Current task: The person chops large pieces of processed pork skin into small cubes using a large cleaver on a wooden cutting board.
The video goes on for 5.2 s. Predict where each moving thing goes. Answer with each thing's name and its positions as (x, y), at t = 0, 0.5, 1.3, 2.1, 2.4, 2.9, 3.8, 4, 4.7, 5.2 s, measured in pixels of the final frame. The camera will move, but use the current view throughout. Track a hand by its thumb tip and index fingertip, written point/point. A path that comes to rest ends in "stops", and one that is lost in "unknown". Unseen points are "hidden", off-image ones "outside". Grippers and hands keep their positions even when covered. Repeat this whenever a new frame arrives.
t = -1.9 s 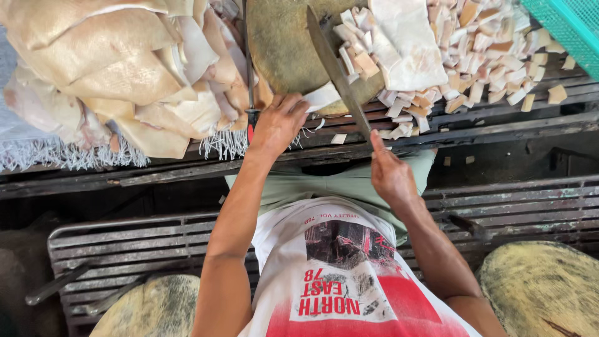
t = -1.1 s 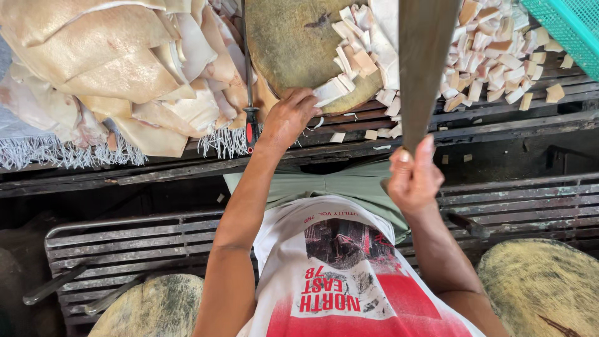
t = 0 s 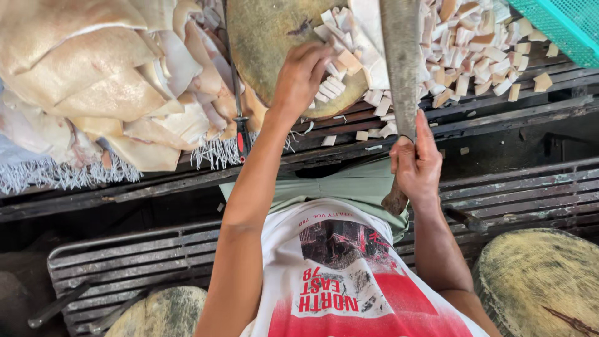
large steel cleaver: (403, 80) (438, 81) (311, 106) (348, 79) (374, 75) (357, 80) (318, 92) (369, 80) (433, 76) (441, 67)
long white pork skin strip: (367, 51) (362, 47) (268, 67) (314, 98) (310, 99) (308, 101) (306, 100) (306, 100) hidden hidden
wide white pork skin slab: (374, 28) (374, 28) (374, 28) (374, 28) (374, 28) (374, 28) (374, 28) (374, 28) (374, 28) (411, 27)
left hand: (328, 62)/(329, 50) (345, 40)/(353, 26) (258, 73)/(257, 64) (293, 122)/(291, 98) (295, 120)/(295, 100) (299, 118)/(296, 102) (303, 115)/(295, 100) (306, 115)/(295, 99) (357, 46)/(366, 30) (376, 8)/(373, 1)
right hand: (401, 143)/(418, 114) (426, 134)/(446, 108) (356, 162)/(353, 136) (375, 151)/(381, 131) (391, 154)/(399, 127) (385, 155)/(390, 128) (363, 157)/(359, 131) (385, 161)/(394, 138) (422, 145)/(442, 118) (428, 135)/(450, 110)

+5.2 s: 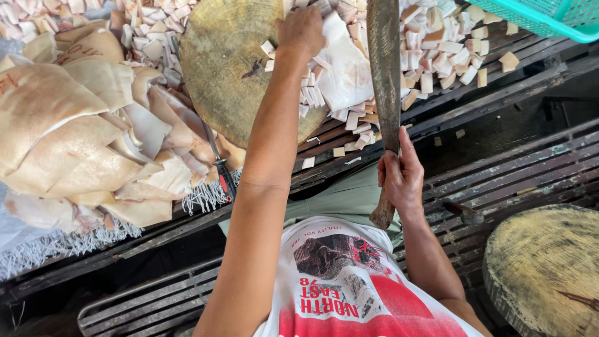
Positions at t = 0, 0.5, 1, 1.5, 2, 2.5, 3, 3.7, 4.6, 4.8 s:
large steel cleaver: (387, 89) (318, 114) (318, 66) (316, 99) (323, 98) (315, 107) (282, 118) (304, 113) (405, 86) (288, 119)
wide white pork skin slab: (344, 62) (243, 39) (229, 90) (274, 129) (269, 130) (266, 148) (261, 146) (256, 151) (268, 143) (261, 149)
left hand: (319, 40)/(315, 34) (242, 23)/(228, 9) (238, 83)/(236, 70) (266, 150)/(260, 138) (263, 150)/(254, 136) (262, 155)/(250, 139) (268, 151)/(259, 140) (262, 155)/(251, 143) (268, 147)/(252, 143) (262, 141)/(250, 140)
right hand: (389, 155)/(404, 128) (363, 189)/(362, 161) (366, 118)/(358, 96) (354, 167)/(349, 138) (363, 168)/(361, 143) (363, 170)/(354, 139) (337, 178)/(324, 152) (349, 176)/(344, 148) (369, 171)/(376, 154) (343, 185)/(333, 156)

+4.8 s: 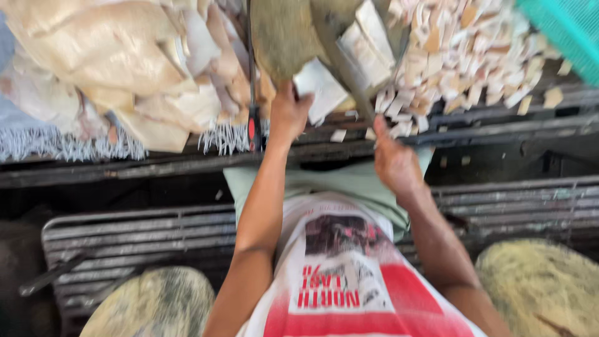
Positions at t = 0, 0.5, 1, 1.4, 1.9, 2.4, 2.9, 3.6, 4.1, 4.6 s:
large steel cleaver: (346, 73) (339, 73) (445, 67) (339, 76) (371, 82) (433, 61) (462, 66) (338, 75) (328, 79) (430, 74)
wide white pork skin slab: (320, 90) (326, 84) (325, 83) (326, 99) (330, 85) (336, 88) (334, 86) (336, 82) (326, 90) (332, 92)
rectangular white pork skin strip: hidden hidden (354, 67) (360, 66) (364, 55) (369, 41) stops
tan and white pork skin strip: (365, 54) (365, 54) (365, 54) (375, 52) (389, 51) (390, 37) stops
long pale pork skin strip: (375, 31) (375, 31) (375, 31) (375, 31) (392, 30) (392, 17) stops
left hand: (311, 89)/(299, 85) (318, 96)/(298, 84) (310, 89)/(292, 70) (325, 94)/(314, 77) (322, 109)/(317, 79) (325, 111)/(324, 91) (326, 109)/(324, 95) (328, 104)/(326, 92) (328, 108)/(321, 96) (338, 38)/(369, 15)
right hand: (377, 154)/(378, 122) (367, 155)/(370, 125) (401, 147)/(422, 130) (373, 146)/(375, 118) (384, 134)/(395, 104) (409, 145)/(438, 123) (426, 144)/(461, 126) (373, 154)/(373, 122) (372, 151)/(371, 137) (422, 136)/(442, 104)

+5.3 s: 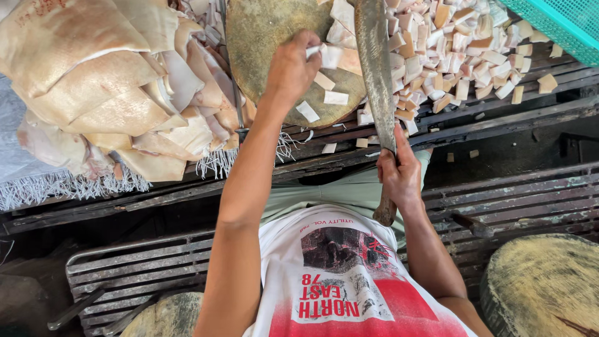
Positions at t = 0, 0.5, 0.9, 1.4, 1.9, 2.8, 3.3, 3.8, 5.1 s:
large steel cleaver: (378, 89) (311, 114) (341, 89) (324, 94) (331, 101) (399, 99) (371, 89) (395, 81) (346, 93)
rectangular white pork skin strip: (324, 55) (268, 61) (307, 109) (306, 110) (313, 106) (308, 109) (307, 113) (307, 113) hidden
tan and white pork skin strip: (348, 60) (348, 60) (353, 63) (325, 67) (325, 67) (325, 67) (325, 67) (347, 52) (316, 114)
left hand: (319, 52)/(316, 41) (252, 64)/(250, 53) (292, 111)/(292, 105) (289, 111)/(290, 104) (296, 107)/(297, 102) (302, 111)/(298, 103) (300, 70)/(304, 53) (325, 61)/(333, 48) (309, 135)/(312, 106)
right hand: (386, 153)/(397, 123) (359, 179)/(354, 152) (372, 154)/(374, 124) (366, 168)/(359, 141) (368, 162)/(366, 139) (391, 174)/(405, 151) (383, 162)/(393, 133) (396, 152)/(411, 124) (374, 159)/(379, 131)

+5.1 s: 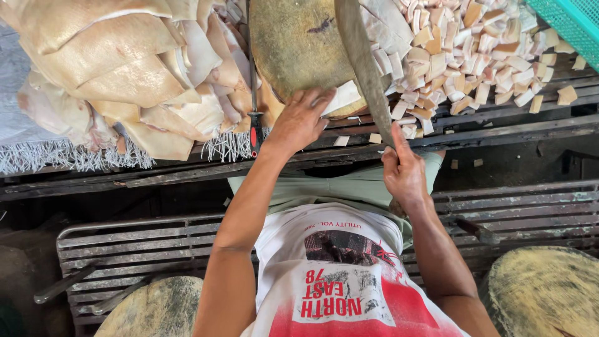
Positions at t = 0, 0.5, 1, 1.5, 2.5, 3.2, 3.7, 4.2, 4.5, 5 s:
large steel cleaver: (368, 80) (358, 76) (349, 79) (339, 83) (435, 76) (379, 81) (364, 69) (378, 76) (348, 83) (358, 81)
tan and white pork skin strip: (341, 97) (331, 96) (326, 96) (321, 97) (321, 94) (321, 94) hidden hidden hidden hidden
long pale pork skin strip: (386, 33) (386, 33) (386, 33) (386, 33) (380, 24) (339, 1) (313, 74) (321, 98) stops
left hand: (325, 122)/(330, 92) (300, 119)/(311, 101) (300, 116)/(311, 100) (303, 112)/(312, 102) (353, 15)/outside (325, 0)/outside (291, 79)/(292, 65) (306, 122)/(301, 93) (305, 121)/(302, 96) (312, 116)/(309, 95)
right hand: (390, 149)/(398, 121) (390, 162)/(395, 132) (387, 159)/(389, 131) (381, 159)/(379, 131) (424, 144)/(447, 115) (399, 164)/(408, 136) (395, 151)/(397, 122) (398, 154)/(409, 126) (384, 156)/(387, 128) (386, 156)/(392, 129)

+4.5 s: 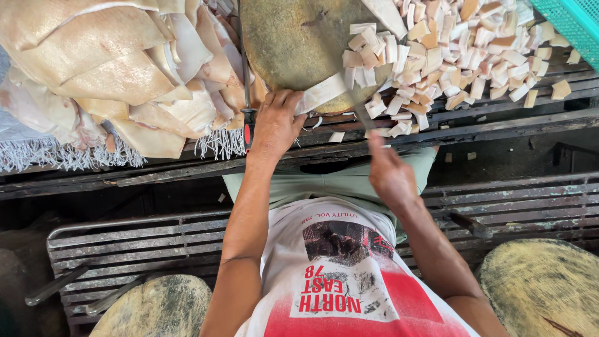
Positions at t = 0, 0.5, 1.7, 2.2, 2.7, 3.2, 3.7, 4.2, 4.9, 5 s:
large steel cleaver: (346, 80) (356, 77) (336, 76) (326, 92) (434, 66) (425, 66) (336, 88) (394, 53) (357, 64) (387, 65)
tapered white pork skin strip: (386, 15) (386, 15) (386, 15) (386, 15) (390, 7) (373, 5) (281, 47) (341, 79) (340, 79) (335, 83)
left hand: (302, 118)/(300, 92) (310, 113)/(307, 92) (317, 111)/(309, 96) (314, 119)/(304, 97) (353, 3)/outside (354, 2)/outside (270, 58)/(268, 41) (338, 98)/(330, 70) (328, 99)/(324, 81) (325, 101)/(323, 81)
right hand: (381, 153)/(385, 125) (383, 153)/(390, 126) (375, 155)/(376, 127) (370, 162)/(372, 131) (423, 139)/(445, 111) (419, 140)/(438, 110) (390, 151)/(385, 128) (405, 120)/(413, 90) (395, 145)/(394, 115) (407, 145)/(417, 115)

